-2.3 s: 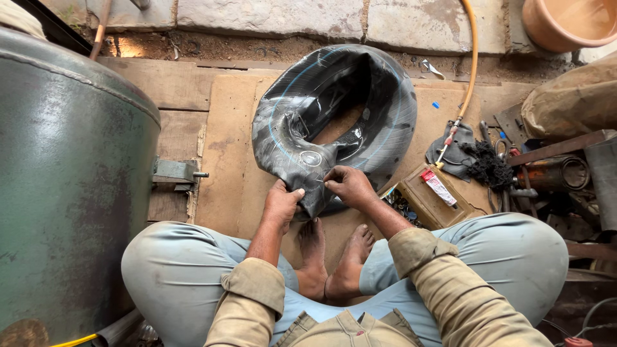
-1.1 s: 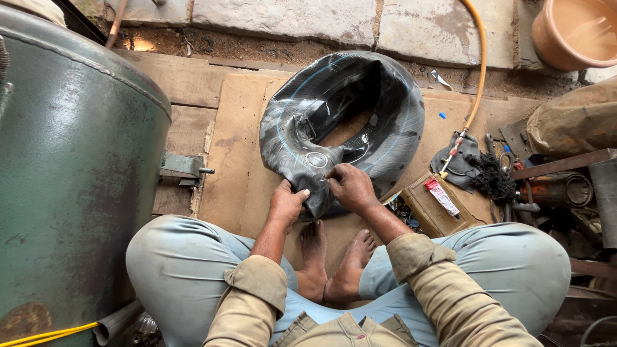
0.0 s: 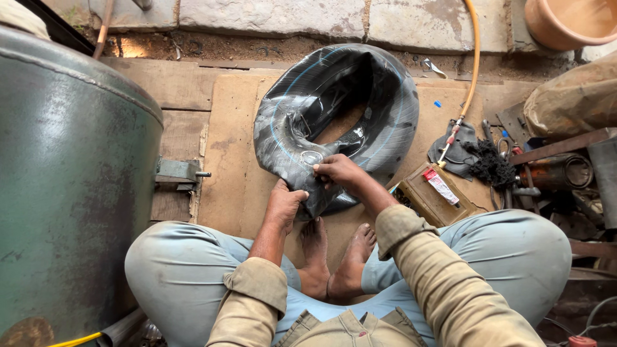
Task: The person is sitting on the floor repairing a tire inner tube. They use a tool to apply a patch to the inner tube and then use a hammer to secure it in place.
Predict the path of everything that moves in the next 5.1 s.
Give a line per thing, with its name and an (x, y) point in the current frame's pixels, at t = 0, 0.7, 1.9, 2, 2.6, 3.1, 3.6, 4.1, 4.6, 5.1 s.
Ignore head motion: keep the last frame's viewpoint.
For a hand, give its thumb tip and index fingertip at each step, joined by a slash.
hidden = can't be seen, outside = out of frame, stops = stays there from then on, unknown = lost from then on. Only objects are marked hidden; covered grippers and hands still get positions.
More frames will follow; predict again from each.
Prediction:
black rubber inner tube: (336, 125) (339, 124) (337, 124) (336, 124) (337, 126) (335, 129) (332, 132) (329, 132) (327, 135) (323, 136)
sewing needle with thread: (313, 172) (314, 174) (312, 176) (312, 176) (314, 174) (315, 178) (315, 183) (315, 188) (325, 169) hidden
left hand: (307, 194)/(302, 176) (306, 193)/(300, 177) (303, 192)/(302, 177) (303, 192)/(302, 177) (302, 194)/(299, 176) (303, 194)/(299, 178) (305, 195)/(302, 178) (302, 196)/(301, 181) (287, 172)/(294, 173) (279, 174)/(286, 172)
right hand: (314, 166)/(316, 176) (313, 166)/(316, 176) (312, 169)/(314, 176) (312, 170)/(314, 178) (315, 167)/(319, 173) (310, 175)/(314, 179) (315, 189)/(325, 186) (309, 197)/(318, 199) (325, 169)/(324, 169) (423, 132)/(414, 140)

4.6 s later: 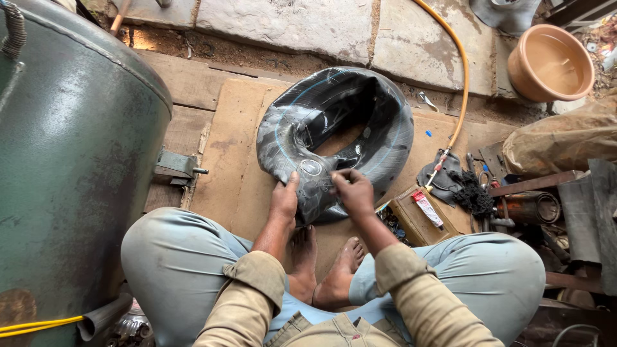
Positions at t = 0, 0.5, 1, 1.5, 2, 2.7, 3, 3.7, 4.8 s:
sewing needle with thread: (333, 173) hidden hidden hidden (311, 191) (327, 188) (319, 184) stops
left hand: (294, 173)/(300, 175) (287, 174)/(292, 173) (285, 174)/(290, 177) (286, 174)/(291, 173) (288, 174)/(293, 174) (290, 174)/(294, 173) (301, 195)/(301, 183) stops
right hand: (333, 173)/(331, 173) (433, 144)/(423, 150) (603, 175)/(596, 185) (362, 178)/(359, 168) (312, 193)/(316, 190) (326, 187)/(328, 183) (327, 185)/(322, 183) (326, 183)/(321, 181) (322, 187)/(320, 185)

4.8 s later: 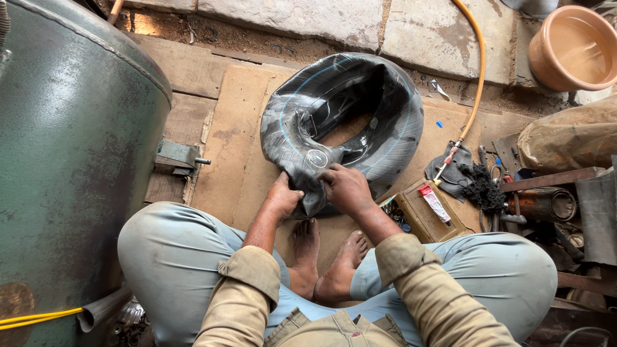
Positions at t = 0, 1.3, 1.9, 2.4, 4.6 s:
sewing needle with thread: (318, 178) (311, 192) (311, 191) (313, 186) hidden
left hand: (303, 193)/(298, 171) (294, 174)/(297, 171) (296, 173)/(298, 170) (303, 179)/(302, 177) (303, 175)/(303, 170)
right hand: (323, 181)/(321, 179) (318, 189)/(316, 186) (318, 189)/(316, 185) (317, 183)/(314, 182) outside

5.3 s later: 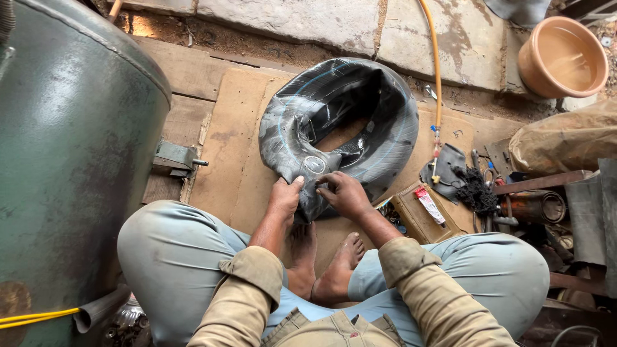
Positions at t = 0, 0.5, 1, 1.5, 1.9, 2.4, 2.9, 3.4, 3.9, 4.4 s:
black rubber inner tube: (338, 136) (342, 136) (344, 135) (345, 135) (348, 149) (350, 151) (349, 149) (354, 133) stops
sewing needle with thread: (317, 186) (323, 185) (329, 184) (322, 189) (322, 192) (322, 196) (329, 190) (328, 180) stops
left hand: (302, 177)/(302, 173) (305, 181)/(305, 177) (303, 175)/(303, 172) (302, 174)/(302, 171) (303, 182)/(303, 177) (309, 191)/(311, 181) (304, 195)/(307, 183) (303, 180)/(304, 171) stops
right hand: (319, 190)/(320, 181) (318, 182)/(321, 178) (333, 182)/(331, 179) (324, 192)/(324, 188) (324, 198)/(326, 194) (327, 197)/(328, 193) (332, 193)/(332, 191) (331, 183)/(331, 180) (331, 180)/(332, 176) (328, 178)/(330, 176)

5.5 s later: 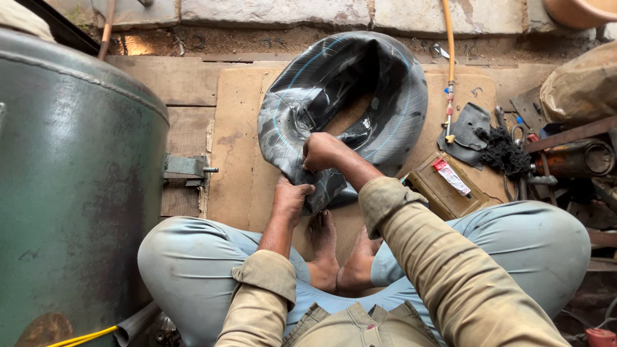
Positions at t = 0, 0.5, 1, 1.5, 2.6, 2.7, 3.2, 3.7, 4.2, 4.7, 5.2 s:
black rubber inner tube: (343, 117) (338, 120) (336, 120) (334, 121) (337, 120) (336, 122) (336, 123) (337, 123) (332, 126) stops
sewing needle with thread: (304, 167) (308, 168) (308, 170) (308, 173) (310, 177) (310, 178) (318, 184) (318, 174) (319, 165) (317, 170) (315, 174)
left hand: (314, 187)/(305, 169) (312, 188)/(302, 170) (310, 189)/(301, 170) (308, 188)/(301, 171) (309, 185)/(299, 169) (310, 186)/(300, 170) (308, 178)/(304, 165) (295, 164)/(294, 174) (292, 166)/(300, 166) (285, 167)/(293, 166) (288, 167)/(294, 169)
right hand: (306, 168)/(308, 164) (309, 167)/(311, 164) (307, 168)/(310, 167) (307, 169)/(310, 169) (311, 176)/(313, 172) (311, 175)/(313, 171) (321, 185)/(327, 182) (314, 194)/(321, 191) (329, 162)/(328, 163) (484, 89)/(473, 111) outside

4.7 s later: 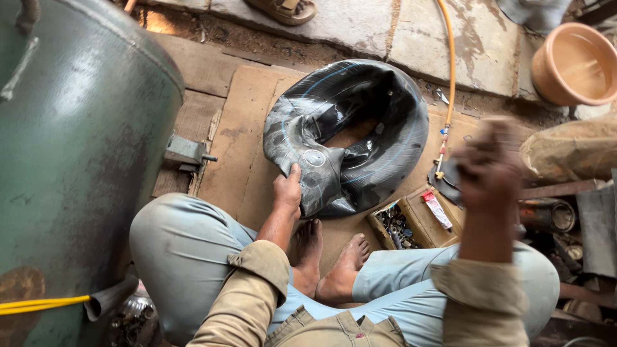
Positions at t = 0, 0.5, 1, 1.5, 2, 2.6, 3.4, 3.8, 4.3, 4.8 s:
sewing needle with thread: (328, 172) (326, 176) (323, 180) (322, 184) (335, 177) (323, 173) (322, 174) (328, 175) stops
left hand: (295, 163)/(302, 165) (298, 164)/(302, 168) (300, 166)/(303, 166) (302, 166)/(307, 166) (300, 165)/(306, 166) (303, 166)/(308, 167) (305, 166)/(309, 166) (309, 188)/(312, 178) (302, 191)/(307, 178) (300, 190)/(305, 178)
right hand: (506, 126)/(493, 144) (615, 175)/(615, 177) (323, 186)/(325, 172) (323, 188)/(323, 185) (333, 181)/(336, 174) (326, 176)/(324, 176) (327, 178)/(324, 177) (333, 175)/(330, 175) stops

